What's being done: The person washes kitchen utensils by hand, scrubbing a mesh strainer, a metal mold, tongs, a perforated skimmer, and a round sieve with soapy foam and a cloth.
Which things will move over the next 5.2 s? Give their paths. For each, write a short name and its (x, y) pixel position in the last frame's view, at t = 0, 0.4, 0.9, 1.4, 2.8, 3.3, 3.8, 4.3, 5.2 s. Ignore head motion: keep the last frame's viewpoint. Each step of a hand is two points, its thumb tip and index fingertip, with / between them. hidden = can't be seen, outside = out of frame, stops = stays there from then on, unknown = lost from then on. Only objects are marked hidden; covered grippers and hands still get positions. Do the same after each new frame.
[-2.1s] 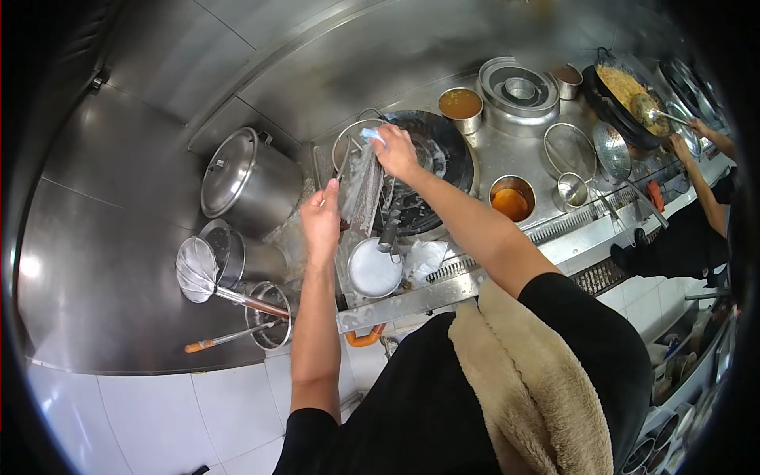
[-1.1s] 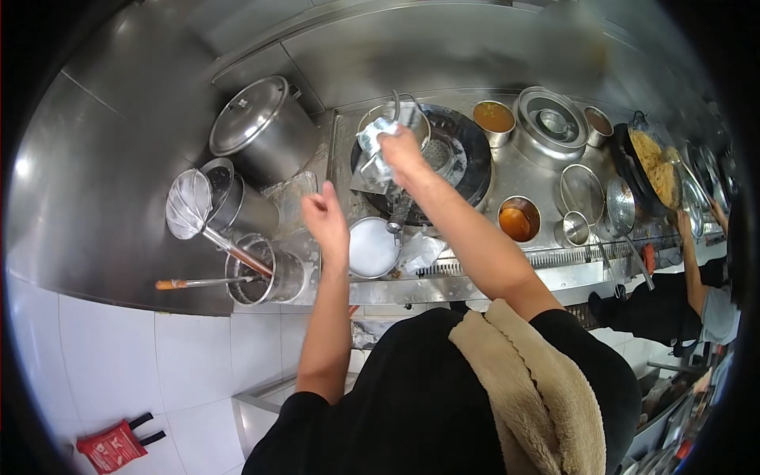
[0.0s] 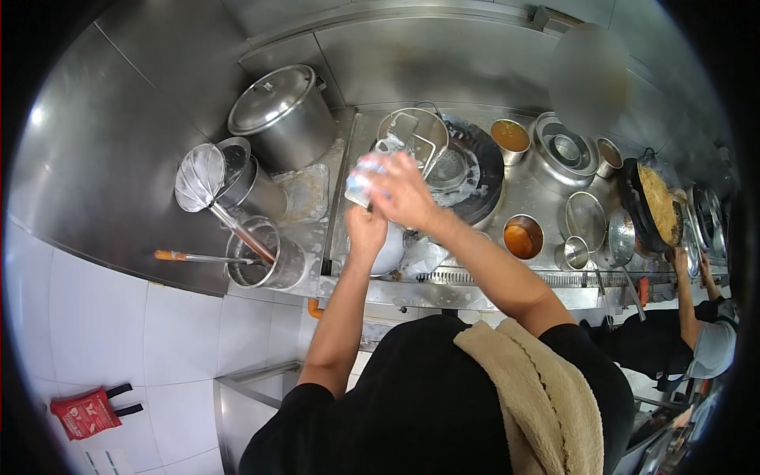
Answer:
metal rack mold with wire handles: (398, 154) (385, 153) (399, 164) (384, 194) (362, 195) (372, 193) (351, 194) (349, 197) (344, 218)
soapy light blue cloth: (361, 184) (344, 192) (350, 192) (344, 205) (332, 225) (334, 218) (360, 158) (360, 160) (366, 180)
left hand: (384, 194)/(383, 191) (364, 192)/(367, 197) (369, 195)/(370, 204) (337, 225)/(340, 222) (308, 227)/(330, 213) (312, 220)/(334, 210) (324, 219)/(340, 205) (324, 225)/(339, 211) (316, 228)/(320, 220)
right hand: (373, 188)/(361, 173) (360, 199)/(346, 184) (363, 200)/(351, 185) (351, 207)/(344, 198) (339, 243)/(327, 234) (333, 244)/(327, 224) (370, 173)/(361, 155) (374, 167)/(367, 149) (388, 184)/(370, 189)

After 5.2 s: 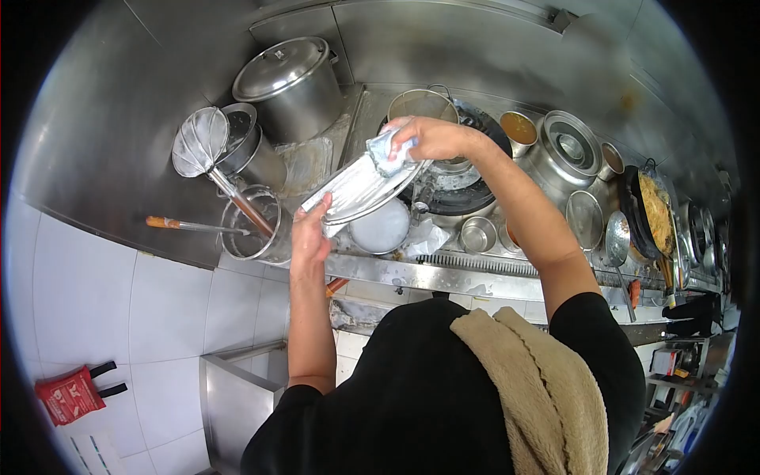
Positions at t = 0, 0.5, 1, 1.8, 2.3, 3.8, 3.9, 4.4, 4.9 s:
metal rack mold with wire handles: (361, 188) (379, 186) (384, 173) (387, 181) (407, 175) (344, 151) (351, 147) (351, 160) (359, 156)
soapy light blue cloth: (388, 150) (421, 120) (434, 128) (429, 128) (475, 109) (388, 176) (381, 167) (380, 103) (403, 135)
left hand: (330, 196)/(334, 188) (343, 206)/(348, 199) (359, 206)/(363, 212) (362, 203)/(362, 193) (368, 193)/(386, 185) (347, 193)/(351, 187) (351, 194)/(353, 191) (341, 211)/(336, 199) (344, 204)/(355, 185)
right hand: (411, 157)/(392, 160) (421, 128)/(422, 121) (433, 123)/(431, 120) (431, 130)/(429, 126) (467, 113)/(470, 104) (383, 171)/(385, 172) (366, 171)/(377, 158) (381, 110)/(384, 94) (382, 118)/(377, 110)

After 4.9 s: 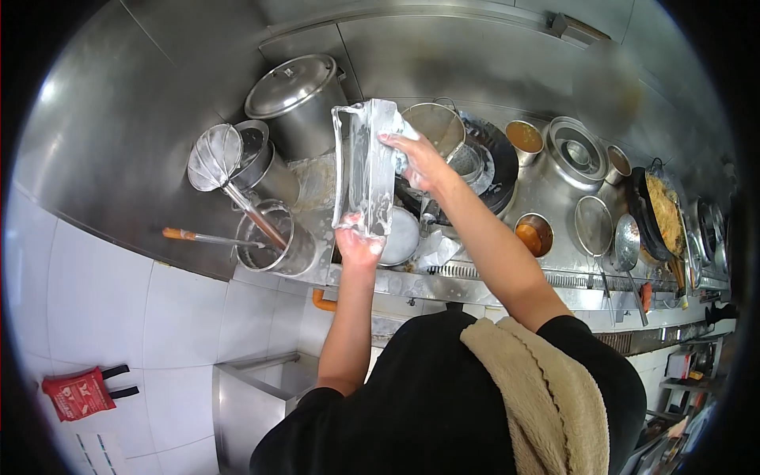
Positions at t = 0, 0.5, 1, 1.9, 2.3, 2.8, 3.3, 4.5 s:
metal rack mold with wire handles: (366, 170) (379, 184) (333, 169) (351, 207) (350, 217) (356, 225) (306, 230) (263, 225)
soapy light blue cloth: (406, 148) (405, 133) (335, 213) (387, 136) (389, 170) (386, 186) (378, 220) (376, 251)
left hand: (353, 216)/(363, 198) (356, 212)/(368, 192) (317, 206)/(333, 192) (322, 234)/(339, 215) (320, 230)/(335, 217) (328, 241)/(342, 229) (288, 255)/(294, 240) (259, 226)/(259, 229)
right hand: (386, 133)/(381, 126) (381, 139)/(377, 135) (321, 223)/(321, 215) (379, 147)/(383, 140) (391, 183)/(387, 177) (386, 199)/(385, 190) (374, 229)/(372, 211) (381, 254)/(377, 248)

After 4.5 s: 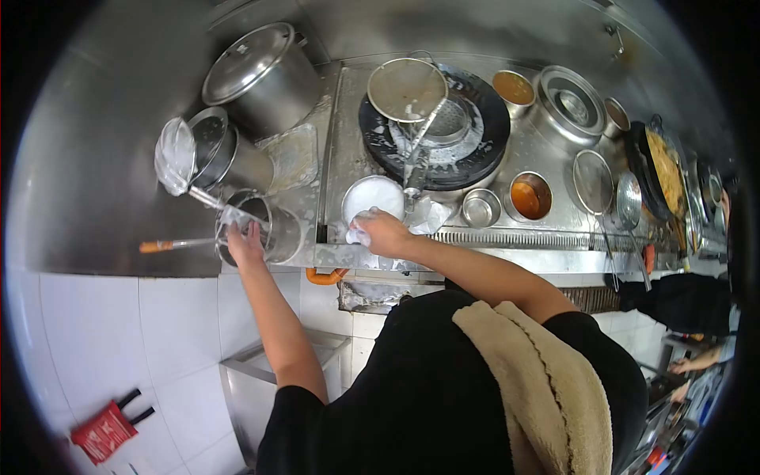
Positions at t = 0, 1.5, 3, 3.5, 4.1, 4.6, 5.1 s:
soapy light blue cloth: (359, 233) (384, 223) (399, 159) (384, 180) (380, 184) (433, 118) (389, 184)
metal tongs: (335, 113) (392, 92) (354, 118) (343, 130) (346, 148) (372, 174) (366, 152)
left hand: (232, 223)/(234, 224) (415, 99)/(408, 106) (376, 200)/(368, 185) (371, 206)/(366, 190) (370, 216)/(363, 202) (383, 246)/(377, 232) (376, 217)/(365, 199)
right hand: (364, 235)/(359, 229) (380, 221)/(382, 220) (388, 161)/(385, 149) (372, 194)/(364, 177) (369, 187)/(360, 180) (423, 117)/(423, 109) (373, 188)/(371, 176)

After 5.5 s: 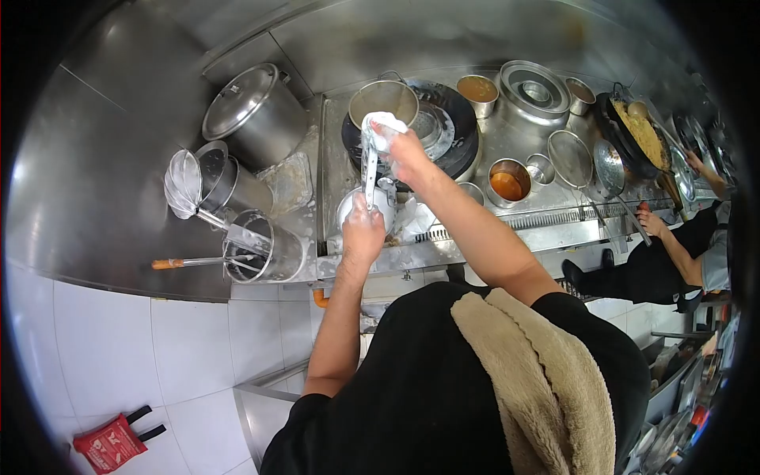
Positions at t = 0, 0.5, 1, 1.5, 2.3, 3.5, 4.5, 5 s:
soapy light blue cloth: (382, 128) (363, 183) (358, 184) (389, 122) (371, 132) (329, 173) (344, 160) (346, 126)
metal tongs: (370, 172) (350, 166) (345, 165) (349, 187) (333, 187) (327, 194) (333, 184) (345, 173)
left hand: (375, 212)/(364, 196) (345, 188)/(365, 192) (342, 191)/(360, 198) (343, 203)/(357, 210) (331, 211)/(334, 212) (315, 189)/(321, 186) (330, 189)/(345, 193) (345, 202)/(353, 203)
right hand: (372, 125)/(369, 124) (350, 189)/(347, 182) (345, 182)/(345, 179) (384, 113)/(380, 115) (369, 117)/(363, 123) (319, 187)/(316, 174) (329, 172)/(328, 160) (326, 139)/(327, 120)

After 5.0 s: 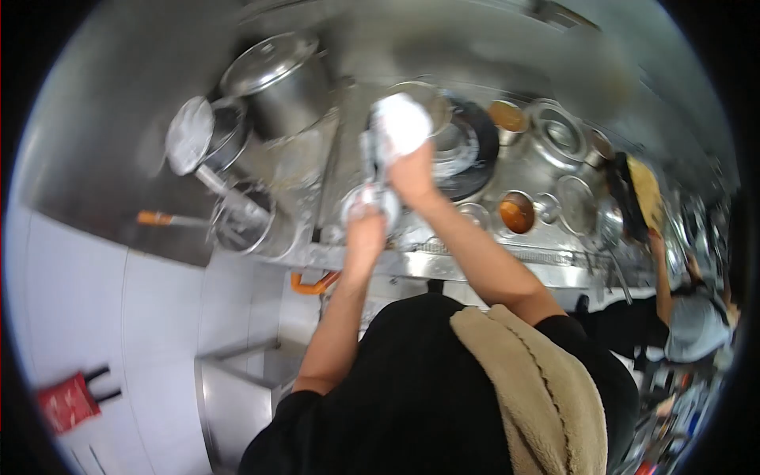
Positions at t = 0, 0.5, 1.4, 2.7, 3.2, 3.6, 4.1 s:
soapy light blue cloth: (401, 123) (419, 123) (429, 148) (418, 134) (393, 158) (371, 186) (401, 178)
metal tongs: (373, 169) (384, 193) (412, 201) (386, 181) (381, 193) (368, 193) (373, 201)
left hand: (367, 199)/(373, 201) (379, 190)/(394, 202) (387, 181)/(409, 216) (379, 188)/(393, 197) (380, 214)/(388, 203) (367, 207)/(373, 200) (367, 206)/(380, 212)
right hand: (377, 131)/(382, 111) (402, 134)/(409, 108) (418, 164)/(425, 157) (410, 129)/(413, 113) (389, 173)/(378, 162) (370, 183)/(359, 173) (400, 157)/(390, 163)

